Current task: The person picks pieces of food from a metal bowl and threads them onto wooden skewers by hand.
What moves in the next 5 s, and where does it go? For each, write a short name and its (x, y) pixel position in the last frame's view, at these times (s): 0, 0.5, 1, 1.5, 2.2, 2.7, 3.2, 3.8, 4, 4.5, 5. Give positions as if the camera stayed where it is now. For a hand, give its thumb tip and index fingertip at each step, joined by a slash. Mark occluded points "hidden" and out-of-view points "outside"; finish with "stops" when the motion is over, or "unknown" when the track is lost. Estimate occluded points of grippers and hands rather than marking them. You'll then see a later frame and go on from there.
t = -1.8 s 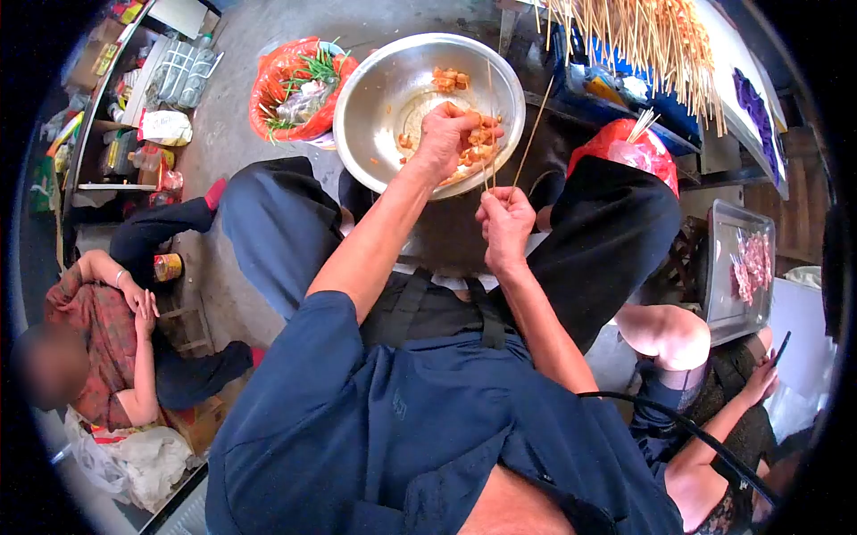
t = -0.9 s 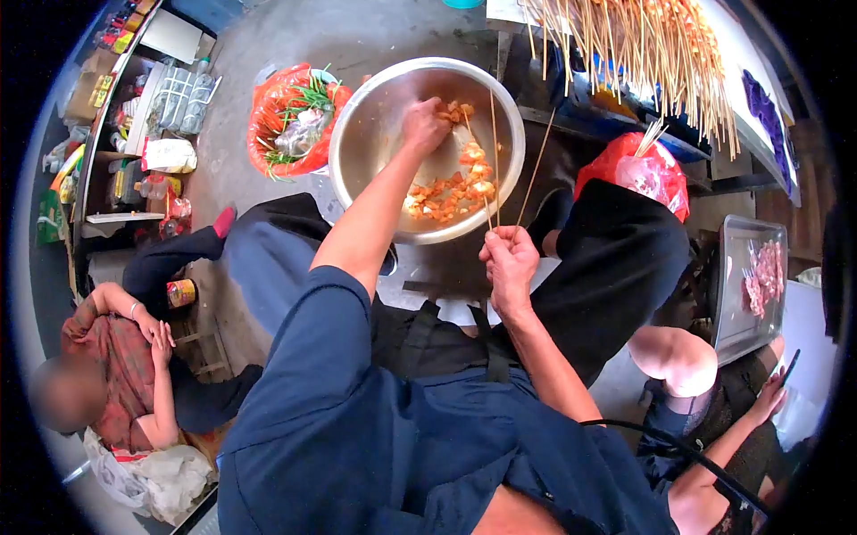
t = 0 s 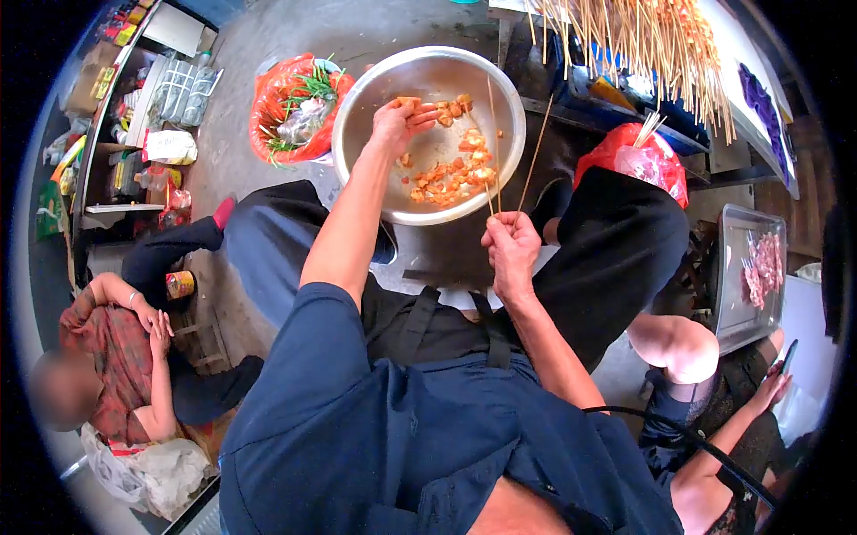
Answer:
wooden skewer with food pieces: (483, 171) (475, 172) (465, 169) (464, 173) (469, 173) (472, 170) (467, 172) (465, 173) (464, 172) (469, 178) (468, 191)
pair of wooden skewers: (514, 160) (505, 162) (496, 162) (495, 164) (500, 163) (502, 163) (498, 164) (496, 164) (493, 164) (496, 168) (502, 180)
marinated food piece: (474, 140) (466, 145) (455, 145) (454, 149) (461, 148) (464, 148) (459, 148) (455, 148) (453, 150) (459, 155) hidden
marinated food piece: (406, 102) (435, 102) (436, 100) (429, 99) (440, 103) (446, 106) (437, 109) (431, 105) (430, 102) (436, 112) (454, 142)
left hand: (409, 102)/(419, 102) (429, 101)/(437, 98) (428, 106)/(438, 93) (425, 103)/(440, 94) (432, 103)/(437, 93) (451, 117)/(447, 106) (432, 104)/(432, 105) (431, 101)/(427, 102) (430, 104)/(423, 103) (441, 115)/(438, 112) (452, 126)/(454, 122)
right hand: (493, 218)/(493, 222) (488, 226)/(488, 230) (483, 228)/(485, 232) (482, 228)/(484, 233) (487, 228)/(488, 232) (488, 226)/(489, 230) (486, 227)/(487, 231) (483, 229)/(486, 232) (484, 229)/(485, 233) (486, 233)/(488, 236) (479, 238)/(484, 242)

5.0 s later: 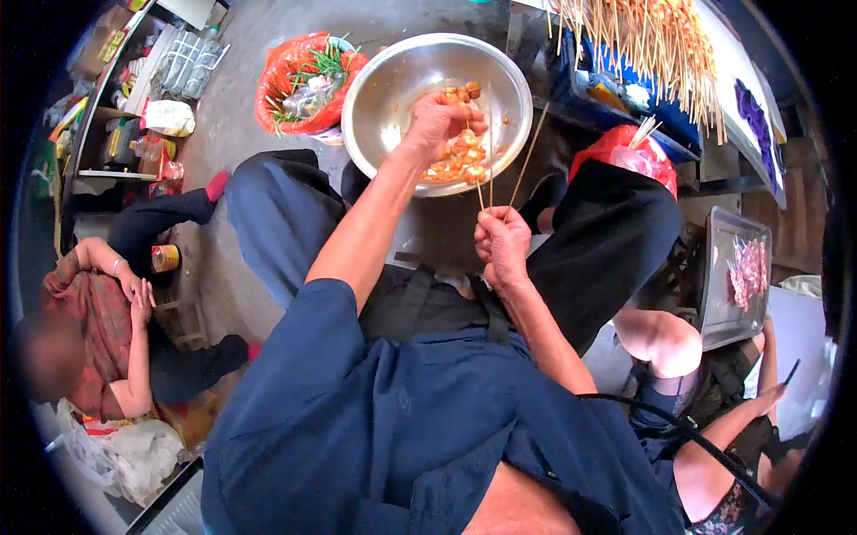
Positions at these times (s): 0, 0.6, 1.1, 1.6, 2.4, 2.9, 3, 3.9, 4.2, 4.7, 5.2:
wooden skewer with food pieces: (475, 166) (483, 150) (490, 152) (480, 143) (612, 71) (728, 95) (718, 93) hidden hidden hidden hidden
pair of wooden skewers: (509, 158) (513, 136) (519, 137) (503, 129) (654, 109) (758, 111) (742, 102) hidden hidden (702, 371) (697, 391)
marinated food piece: (465, 120) (476, 117) (482, 119) (473, 111) hidden hidden hidden hidden hidden hidden hidden
left hand: (465, 105)/(467, 102) (475, 108)/(471, 100) (466, 105)/(461, 101) (470, 105)/(477, 96) (422, 63)/(435, 68) (433, 76)/(439, 78) (435, 77)/(441, 78) (447, 86)/(452, 87) (448, 87)/(454, 88) (449, 91)/(455, 91) (446, 96)/(453, 94)
right hand: (483, 212)/(488, 216) (488, 190)/(491, 194) (493, 195)/(494, 198) (485, 192)/(486, 197) (622, 153)/(618, 152) (748, 126)/(743, 124) (730, 118)/(724, 118) (799, 164)/(773, 180) unknown

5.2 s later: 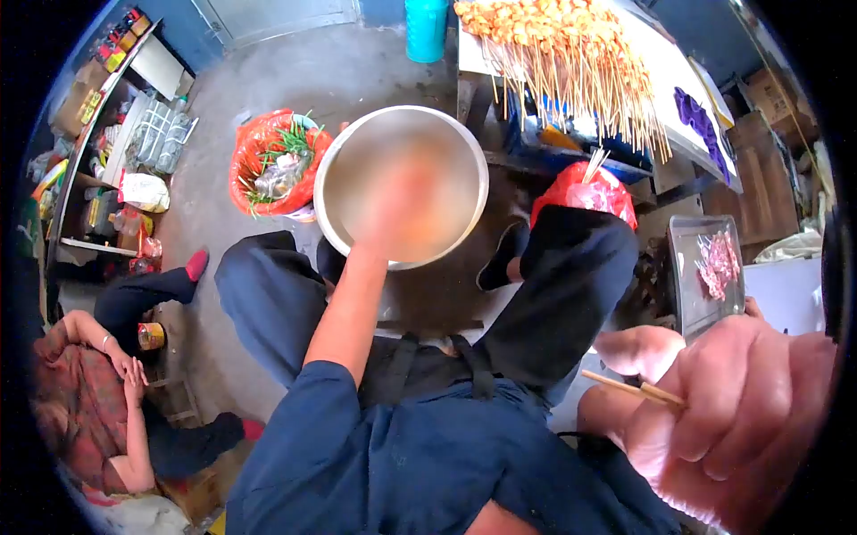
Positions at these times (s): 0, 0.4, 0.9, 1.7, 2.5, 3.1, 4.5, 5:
pair of wooden skewers: (656, 393) (670, 401) (741, 325) hidden (775, 292) (775, 247) (810, 258) (474, 216)
marinated food piece: hidden hidden hidden hidden hidden hidden (415, 163) (383, 171)
left hand: (408, 170)/(413, 166) (407, 170)/(412, 168) (419, 169)/(424, 165) (400, 165)/(403, 164) (365, 156)/(370, 154) (366, 161)/(369, 159) (367, 159)/(370, 158) (387, 177)/(378, 170)
right hand: (678, 376)/(704, 386) (655, 391)/(695, 403) (770, 322)/(774, 338) unknown

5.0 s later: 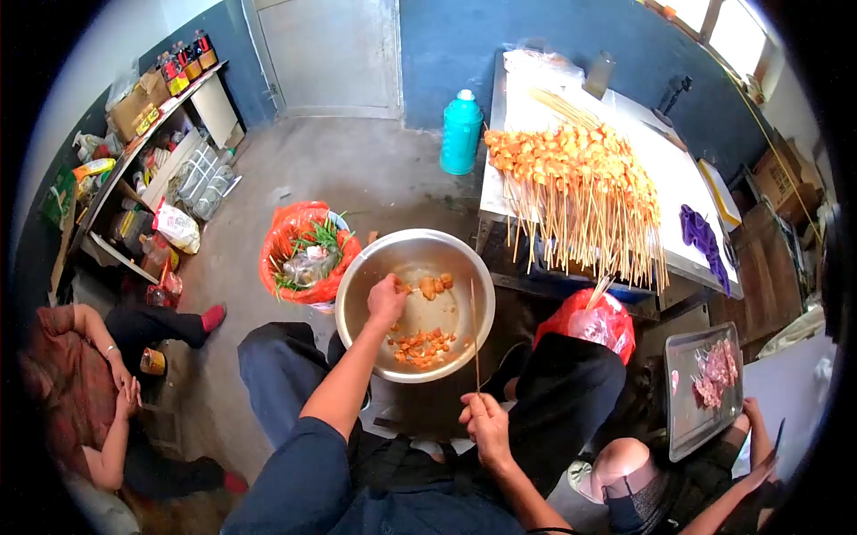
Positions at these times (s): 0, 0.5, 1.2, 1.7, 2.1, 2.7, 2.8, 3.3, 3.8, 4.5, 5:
pair of wooden skewers: (475, 345) (471, 354) (455, 344) (449, 348) (453, 349) (456, 349) (457, 350) (460, 355) (464, 355) (474, 326) (471, 330)
marinated food piece: (402, 286) (400, 287) (427, 291) (427, 291) (433, 298) (434, 299) (435, 300) (438, 305) (445, 318) (468, 347) (463, 327)
left hand: (405, 293)/(398, 284) (403, 286)/(399, 283) (423, 297)/(430, 293) (427, 297)/(426, 292) (428, 295)/(430, 294) (433, 294)/(437, 290) (433, 295)/(436, 293) (443, 301)/(435, 300) (448, 312)/(437, 314) (468, 335)/(456, 332) (425, 294)/(423, 295)
right hand: (475, 399)/(463, 400) (468, 408)/(464, 404) (459, 409)/(461, 406) (454, 411)/(462, 408) (460, 405)/(462, 408) (464, 401)/(463, 403) (464, 402)/(464, 404) (464, 404)/(464, 406) (462, 409)/(463, 410) (464, 362)/(466, 365) (471, 376)/(469, 378)

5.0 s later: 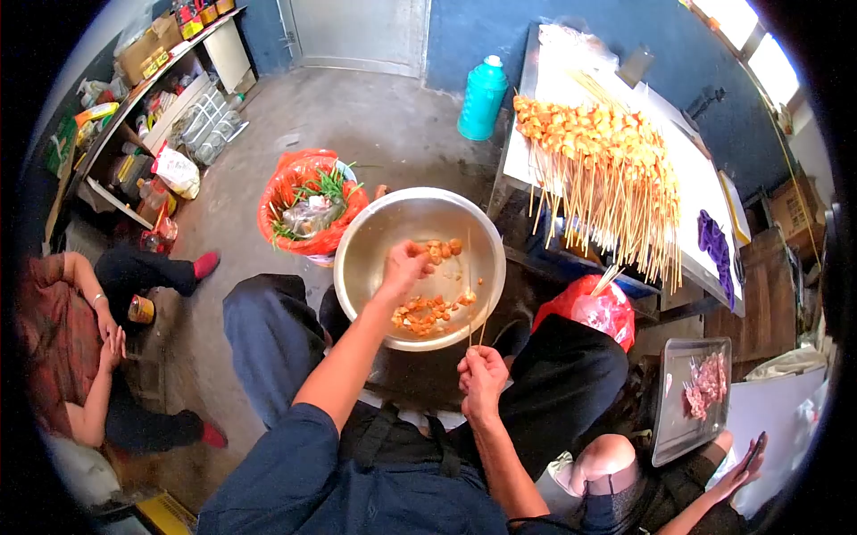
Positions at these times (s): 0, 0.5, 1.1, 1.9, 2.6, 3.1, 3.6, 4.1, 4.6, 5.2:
pair of wooden skewers: (478, 301) (478, 312) (473, 313) (456, 319) (457, 318) (456, 319) (457, 320) (459, 324) (473, 316) (478, 313)
marinated food piece: (469, 297) (468, 307) (462, 309) (447, 315) (449, 313) (448, 315) (449, 316) (450, 322) (463, 313) (467, 307)
marinated food piece: (431, 249) (439, 244) (446, 242) (439, 245) (433, 244) (434, 243) (436, 246) (443, 261) (465, 294) (472, 294)
left hand: (432, 257)/(430, 257) (440, 245)/(435, 240) (442, 244)/(442, 240) (432, 244)/(432, 238) (427, 239)/(427, 236) (427, 236)/(427, 235) (431, 242)/(425, 242) (438, 257)/(433, 252) (465, 287)/(464, 284) (428, 254)/(425, 246)
right hand: (472, 350)/(469, 352) (471, 360)/(469, 362) (467, 363)/(466, 365) (457, 371)/(456, 373) (459, 370)/(457, 372) (458, 370)/(456, 374) (460, 371)/(458, 374) (460, 374)/(459, 376) (465, 359)/(463, 360) (470, 359)/(468, 360)

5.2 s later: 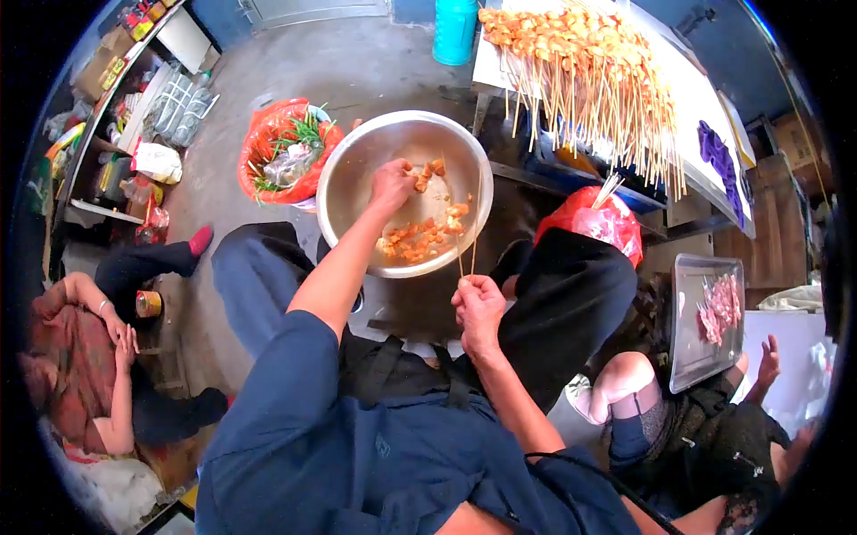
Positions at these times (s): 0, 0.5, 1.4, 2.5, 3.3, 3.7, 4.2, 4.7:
pair of wooden skewers: (467, 230) (468, 232) (441, 240) (443, 243) (447, 253) (447, 254) (442, 230) (445, 236)
marinated food piece: (455, 225) (457, 227) (431, 239) (432, 244) (436, 252) (439, 253) (432, 234) (436, 239)
marinated food piece: (458, 210) (459, 213) (428, 228) (429, 232) (434, 240) (436, 240) (429, 224) (432, 227)
right hand: (465, 280)/(463, 282) (464, 281)/(463, 283) (450, 293)/(449, 296) (451, 297)/(451, 299) (451, 305)/(450, 308) (453, 305)/(453, 308) (452, 286)/(449, 284) (454, 290)/(450, 290)

